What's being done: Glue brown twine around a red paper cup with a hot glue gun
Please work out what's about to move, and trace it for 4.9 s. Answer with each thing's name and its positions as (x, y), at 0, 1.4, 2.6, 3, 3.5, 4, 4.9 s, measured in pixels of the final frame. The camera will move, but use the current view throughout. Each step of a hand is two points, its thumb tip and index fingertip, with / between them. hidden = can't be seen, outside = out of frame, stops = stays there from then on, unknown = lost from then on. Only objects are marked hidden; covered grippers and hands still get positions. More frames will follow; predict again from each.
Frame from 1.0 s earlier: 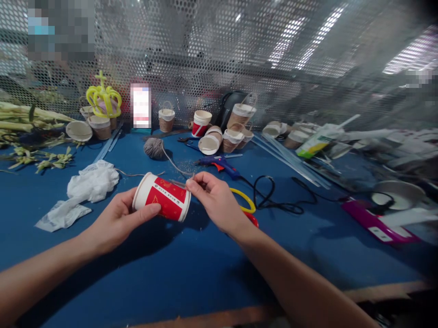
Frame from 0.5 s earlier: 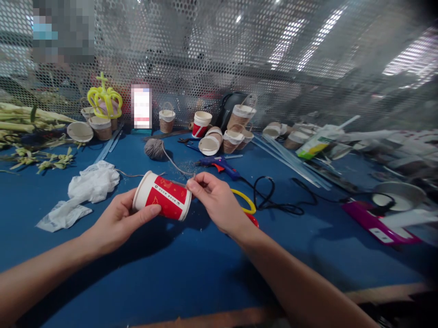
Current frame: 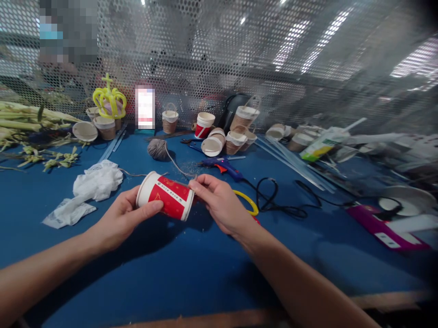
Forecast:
red paper cup: (166, 197) (160, 202) (165, 209) (165, 210) (163, 210) (156, 206) (151, 198)
brown twine strand: (190, 179) (178, 190) (170, 184) (171, 184) (171, 185) (165, 181) (160, 174)
left hand: (162, 201)/(167, 190) (165, 192)/(159, 168) (169, 202)/(177, 195) (170, 204)/(178, 195) (168, 195)/(173, 195) (163, 191)/(167, 190) (157, 180)/(161, 180)
right hand: (189, 181)/(193, 189) (176, 201)/(179, 189) (174, 213)/(169, 192) (176, 213)/(170, 194) (179, 195)/(172, 190) (214, 168)/(213, 166) (215, 181)/(211, 180)

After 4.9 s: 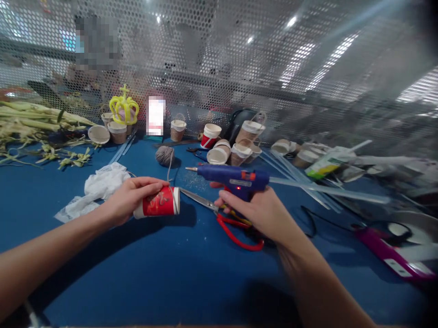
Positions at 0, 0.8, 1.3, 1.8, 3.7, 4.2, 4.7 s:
blue hot glue gun: (234, 180) (227, 208) (228, 207) (229, 207) (234, 205) (234, 202) (234, 201)
right hand: (220, 191)/(216, 189) (216, 216)/(214, 221) (216, 218)/(213, 217) (219, 210)/(214, 215) (223, 214)/(214, 220) (220, 210)/(223, 225) (214, 212)/(227, 228)

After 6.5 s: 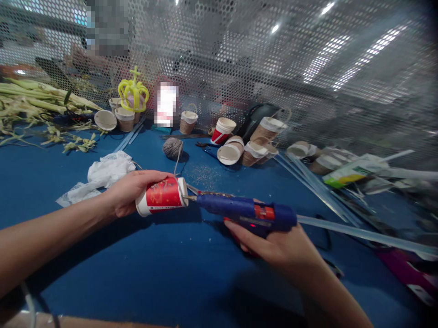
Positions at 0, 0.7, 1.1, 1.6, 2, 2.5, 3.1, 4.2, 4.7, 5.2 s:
red paper cup: (163, 196) (163, 196) (163, 195) (162, 196) (163, 198) (164, 203) (165, 201) (178, 206) (178, 216) (178, 223)
blue hot glue gun: (250, 213) (250, 214) (249, 214) (249, 214) (249, 213) (248, 209) (259, 171) (282, 214) stops
brown twine strand: (174, 172) (174, 172) (173, 172) (174, 173) (174, 174) (177, 175) (180, 176) (207, 186) (210, 196) (208, 195)
left hand: (169, 176)/(177, 179) (167, 178)/(176, 180) (167, 177)/(176, 179) (168, 178)/(176, 180) (169, 178)/(176, 181) (173, 183)/(177, 184) (174, 186)/(178, 184) (186, 195)/(188, 187) (187, 204)/(183, 192) (188, 205)/(183, 197)
right hand: (227, 220)/(238, 232) (228, 216)/(229, 222) (226, 221)/(233, 227) (225, 222)/(235, 230) (226, 217)/(238, 232) (226, 216)/(239, 234) (251, 176)/(257, 190) (207, 180)/(203, 182) (208, 183)/(206, 185) (203, 184)/(200, 184)

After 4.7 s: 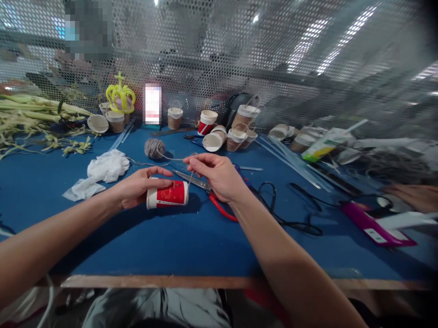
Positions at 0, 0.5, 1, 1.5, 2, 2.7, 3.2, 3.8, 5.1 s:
left hand: (174, 182)/(172, 174) (174, 182)/(172, 177) (175, 184)/(172, 179) (174, 183)/(171, 179) (174, 183)/(172, 180) (171, 181)/(171, 177) (171, 176)/(170, 173) stops
right hand: (188, 161)/(187, 163) (185, 163)/(183, 164) (184, 164)/(184, 165) (185, 164)/(184, 165) (186, 164)/(185, 166) (184, 166)/(184, 168) (183, 168)/(182, 170) (182, 170)/(182, 172) (180, 170)/(181, 174)

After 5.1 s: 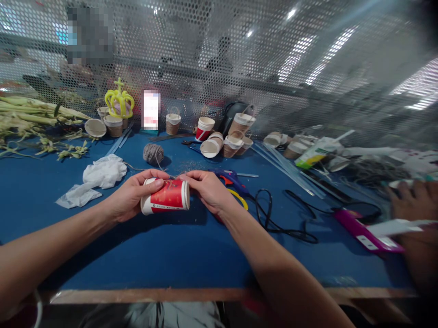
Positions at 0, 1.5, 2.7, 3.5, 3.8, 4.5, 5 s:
red paper cup: (166, 196) (167, 185) (173, 191) (168, 199) (167, 201) (164, 198) (160, 193)
blue hot glue gun: (233, 180) (233, 180) (233, 180) (233, 180) (226, 176) (238, 157) (236, 185)
brown twine strand: (181, 178) (159, 163) (166, 169) (164, 171) (162, 172) (160, 169) (159, 167)
left hand: (167, 181)/(165, 178) (165, 179)/(164, 172) (174, 195)/(177, 180) (172, 189)/(175, 180) (170, 188)/(173, 181) (167, 182)/(169, 178) (162, 177)/(166, 174)
right hand: (178, 177)/(179, 181) (186, 197)/(190, 190) (198, 181)/(195, 178) (227, 158)/(223, 160) (229, 178)/(232, 180) (228, 166)/(230, 170) (222, 197)/(223, 202)

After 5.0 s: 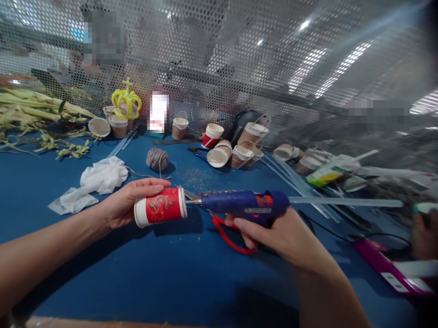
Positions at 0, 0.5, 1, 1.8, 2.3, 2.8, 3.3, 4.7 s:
red paper cup: (161, 207) (161, 207) (161, 208) (162, 210) (162, 210) (164, 210) (170, 204) (177, 224)
blue hot glue gun: (249, 206) (247, 206) (247, 204) (245, 206) (242, 201) (244, 196) (251, 195) (219, 196)
brown twine strand: (162, 177) (161, 177) (161, 177) (162, 178) (161, 178) (162, 177) (164, 176) (172, 193)
left hand: (165, 189)/(169, 184) (164, 190)/(169, 185) (164, 191)/(168, 187) (166, 192)/(169, 188) (167, 194)/(169, 189) (170, 200)/(170, 192) (173, 209)/(178, 188) (178, 228)/(192, 215)
right hand: (233, 220)/(233, 225) (229, 219)/(237, 233) (227, 216)/(235, 230) (227, 220)/(226, 225) (227, 217)/(226, 224) (230, 207)/(226, 214) (233, 207)/(234, 220) (213, 201)/(199, 214)

